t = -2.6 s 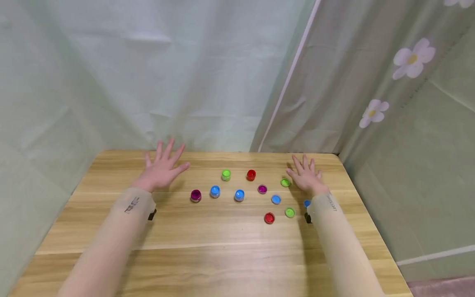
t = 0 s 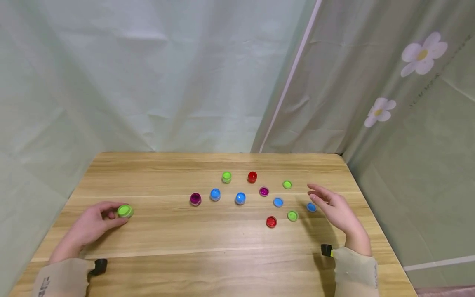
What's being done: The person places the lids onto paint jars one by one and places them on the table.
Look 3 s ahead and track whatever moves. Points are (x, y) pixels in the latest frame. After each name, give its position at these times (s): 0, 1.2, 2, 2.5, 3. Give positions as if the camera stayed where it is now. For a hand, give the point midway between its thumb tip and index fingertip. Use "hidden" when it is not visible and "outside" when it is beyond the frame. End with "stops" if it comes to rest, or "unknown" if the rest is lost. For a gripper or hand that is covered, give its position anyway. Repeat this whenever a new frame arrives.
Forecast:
green paint jar: (125, 212) (174, 180) (192, 181) (194, 183) (205, 188)
green jar lid: (292, 216) (292, 216) (292, 215) (294, 212) (285, 191)
left hand: (118, 213) (168, 183) (185, 185) (187, 187) (198, 192)

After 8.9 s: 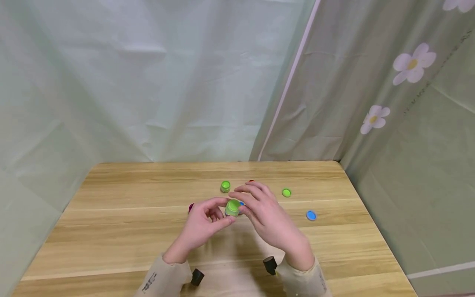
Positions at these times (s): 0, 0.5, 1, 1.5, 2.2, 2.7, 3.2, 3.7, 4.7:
right hand: (225, 204) (222, 211) (226, 202) (222, 209) (222, 213) (219, 206) (221, 207) (218, 213) (217, 211)

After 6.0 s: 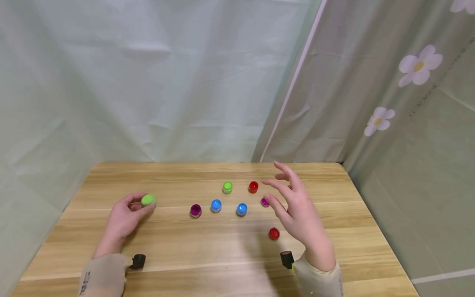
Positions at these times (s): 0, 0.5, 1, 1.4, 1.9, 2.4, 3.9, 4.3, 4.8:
purple paint jar: (195, 211) (195, 211) (195, 211) (195, 211) (195, 211) (195, 211) (200, 214) (199, 213) (199, 201)
left hand: (143, 201) (142, 203) (141, 203) (140, 193) (175, 204) (185, 209) (187, 216) (188, 215) (186, 203)
right hand: (256, 190) (258, 190) (257, 192) (259, 193) (273, 193) (284, 193) (278, 195) (278, 195) (273, 196)

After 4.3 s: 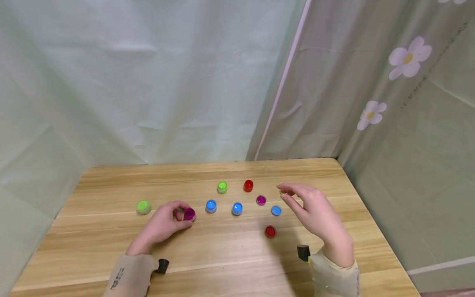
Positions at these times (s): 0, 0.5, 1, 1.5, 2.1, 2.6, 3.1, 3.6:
purple paint jar: (189, 214) (188, 202) (188, 198) (188, 198) (187, 198) (188, 198) (189, 198) (191, 192)
purple jar lid: (260, 200) (260, 200) (260, 200) (260, 200) (260, 203) (262, 201) (268, 194) (280, 179)
left hand: (183, 217) (180, 204) (180, 200) (182, 200) (181, 200) (181, 200) (181, 201) (185, 195)
right hand: (272, 193) (266, 194) (253, 198) (249, 202) (249, 203) (250, 200) (256, 194) (265, 176)

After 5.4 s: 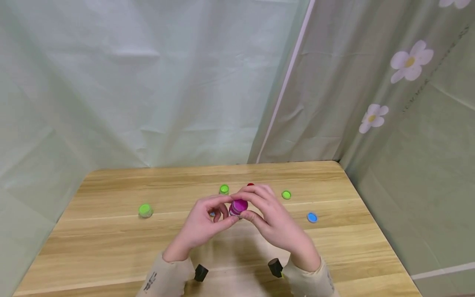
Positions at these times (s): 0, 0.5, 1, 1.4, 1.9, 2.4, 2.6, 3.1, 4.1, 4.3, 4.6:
purple jar lid: (240, 205) (240, 207) (241, 208) (239, 213) (240, 211) (237, 211) (237, 210) (238, 215) (242, 209) (241, 206) (238, 210)

